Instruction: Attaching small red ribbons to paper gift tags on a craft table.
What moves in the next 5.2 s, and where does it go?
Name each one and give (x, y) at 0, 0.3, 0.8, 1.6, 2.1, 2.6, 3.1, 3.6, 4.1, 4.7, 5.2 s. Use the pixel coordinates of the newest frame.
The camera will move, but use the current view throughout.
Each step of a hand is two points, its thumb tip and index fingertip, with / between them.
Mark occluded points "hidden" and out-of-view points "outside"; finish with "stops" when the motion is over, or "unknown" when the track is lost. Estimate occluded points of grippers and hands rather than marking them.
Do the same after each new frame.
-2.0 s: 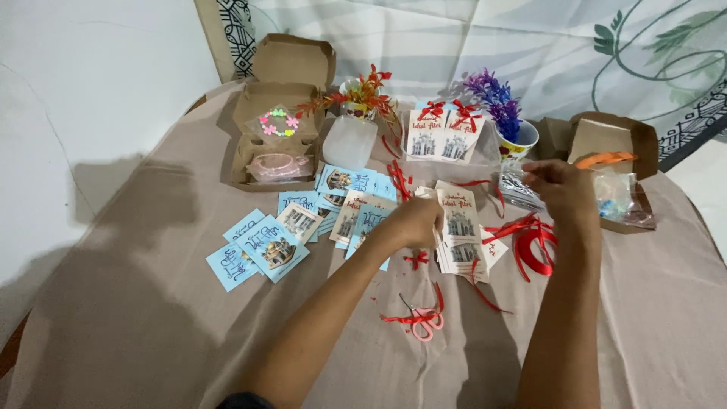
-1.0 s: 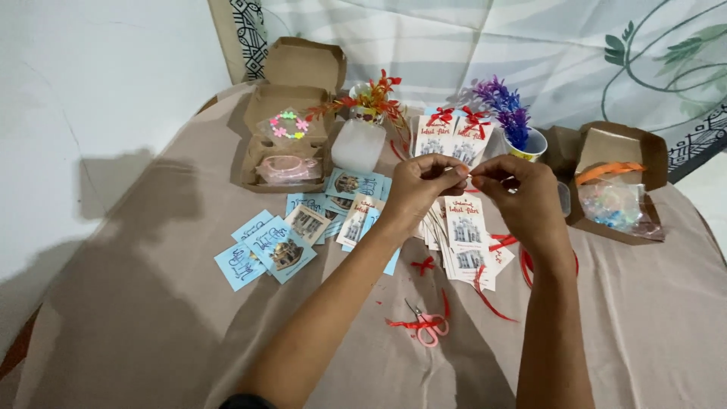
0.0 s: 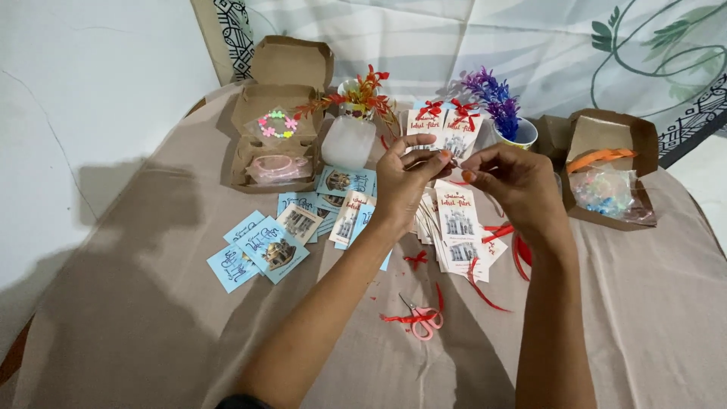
small silver metal pin: (456, 164) (455, 162) (455, 163) (464, 164) (459, 168) (462, 166) (466, 167) (466, 169) (473, 167) (466, 164) (465, 165)
left hand: (449, 154)/(434, 138) (449, 154)/(433, 137) (448, 150)/(436, 138) (459, 159)/(459, 161) (456, 163)/(455, 160) (458, 168)/(461, 165) (460, 167)/(460, 168) (458, 167)/(463, 175) (476, 171)/(470, 165) (453, 173)/(465, 176) (454, 184)/(455, 182)
right hand: (464, 176)/(462, 165) (461, 169)/(457, 161) (464, 167)/(457, 162) (463, 159)/(460, 155) (464, 164)/(463, 160) (462, 169)/(459, 158) (470, 161)/(468, 159) (470, 160)/(472, 160) (482, 156)/(480, 156) (470, 159)/(468, 154) (469, 162)/(464, 161)

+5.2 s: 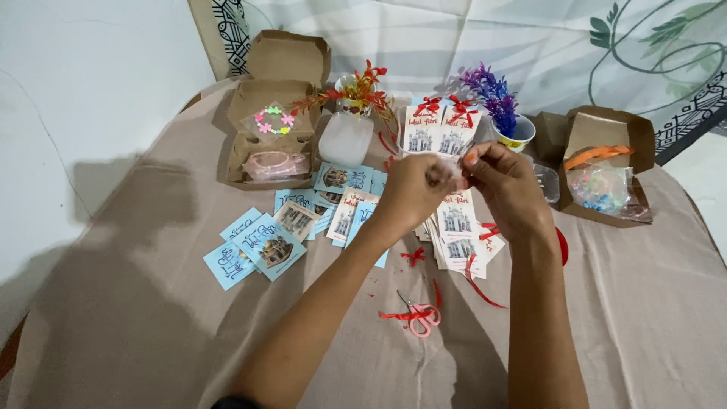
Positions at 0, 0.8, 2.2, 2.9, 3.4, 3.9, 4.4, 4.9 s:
small red ribbon bow: (412, 256) hidden (447, 169) (448, 159) (446, 150) (444, 152) (437, 141) (433, 142)
small silver metal pin: (463, 161) (473, 158) hidden hidden (461, 166) (456, 161) (460, 156) (446, 154)
left hand: (452, 181)/(453, 178) (421, 240)/(426, 231) (449, 172)/(449, 152) (448, 162)/(445, 140) (444, 154)/(442, 139) (446, 154)/(443, 139) (437, 146)/(435, 133) (439, 147)/(439, 135)
right hand: (467, 158)/(462, 157) (479, 161)/(474, 150) (452, 173)/(452, 173) (451, 175)/(450, 176) (456, 176)/(458, 161) (453, 177)/(456, 162) (465, 166)/(466, 149) (454, 167)/(450, 157)

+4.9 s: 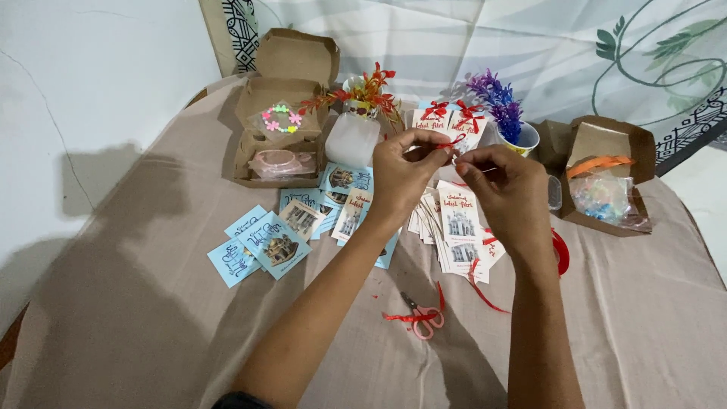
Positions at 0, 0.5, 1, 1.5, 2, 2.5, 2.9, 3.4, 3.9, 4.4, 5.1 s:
small red ribbon bow: (448, 145) (451, 145) (458, 151) (463, 153) (462, 158) (461, 159) (460, 159) (458, 164) (457, 160) (453, 154) (454, 155)
left hand: (449, 151)/(450, 139) (452, 149)/(446, 139) (451, 156)/(446, 144) (463, 155)/(456, 144) (461, 156)/(459, 147) (460, 160)/(458, 149) (459, 161)/(458, 150) (454, 163)/(455, 153) (458, 160)/(458, 151) (449, 160)/(452, 143) (452, 158)/(456, 143)
right hand: (464, 171)/(460, 162) (471, 163)/(471, 156) (477, 168)/(480, 155) (466, 162)/(469, 151) (469, 160)/(468, 147) (469, 162)/(467, 151) (471, 162)/(466, 154) (464, 163)/(460, 158) (469, 163)/(462, 155) stops

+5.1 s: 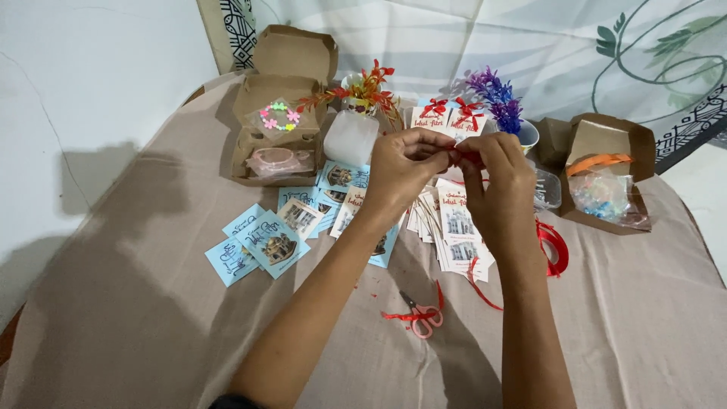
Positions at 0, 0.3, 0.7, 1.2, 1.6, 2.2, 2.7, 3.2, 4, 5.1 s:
small red ribbon bow: (453, 153) (452, 153) (454, 151) (458, 150) (461, 150) (466, 151) (464, 151) (465, 152) (466, 153) (465, 163)
left hand: (452, 156)/(455, 141) (453, 153)/(453, 140) (456, 150)/(451, 139) (463, 150)/(456, 138) (460, 154)/(457, 140) (465, 149)/(455, 138) (462, 151)/(455, 140) (463, 154)/(462, 142) (463, 152)/(464, 141) (467, 161)/(461, 148)
right hand: (467, 156)/(462, 148) (466, 153)/(460, 147) (465, 154)/(461, 147) (476, 152)/(468, 141) (475, 152)/(471, 144) (471, 155)/(470, 145) (476, 156)/(473, 145) (472, 153)/(470, 145) (468, 153)/(470, 147) (473, 155)/(479, 138)

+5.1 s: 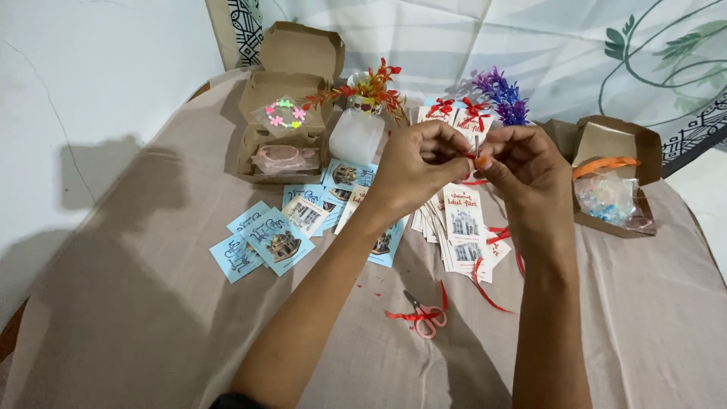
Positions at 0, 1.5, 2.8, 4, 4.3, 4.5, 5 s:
small red ribbon bow: (473, 162) (481, 169) (480, 165) (485, 167) (490, 174) (490, 177) (497, 182)
small silver metal pin: (477, 145) (489, 149) (484, 150) (495, 151) (498, 151) (494, 162) (504, 152)
left hand: (475, 161)/(469, 148) (480, 165)/(478, 146) (486, 167)/(479, 149) (490, 168)/(484, 155) (494, 173)/(485, 157) (491, 176)/(483, 158) (493, 179)/(490, 169)
right hand: (481, 155)/(487, 138) (487, 159)/(487, 139) (490, 159)/(490, 146) (491, 154)/(500, 141) (496, 157)/(495, 134) (499, 154)/(493, 145) (505, 158)/(504, 151)

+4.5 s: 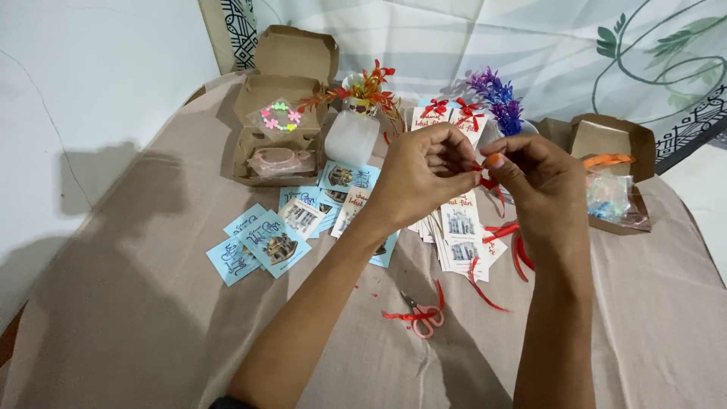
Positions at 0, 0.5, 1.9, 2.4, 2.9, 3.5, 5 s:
small red ribbon bow: (484, 176) (490, 181) (481, 173) (471, 176) (452, 186) (466, 186) (473, 180)
small silver metal pin: (487, 161) (497, 151) (492, 147) (481, 152) (457, 166) (461, 161) (471, 151)
blue paper gift tag: (382, 244) (382, 244) (382, 244) (376, 234) (447, 173) (465, 153) (469, 146)
left hand: (484, 175)/(476, 158) (486, 179)/(483, 168) (381, 202)/(377, 202) (369, 207)/(370, 195) (427, 171)/(437, 130) (459, 153)/(462, 135) (455, 150)/(457, 133)
right hand: (492, 154)/(486, 144) (499, 157)/(497, 150) (490, 156)/(485, 161) (481, 158)/(474, 160) (457, 169)/(449, 172) (465, 165)/(457, 165) (476, 155)/(469, 152)

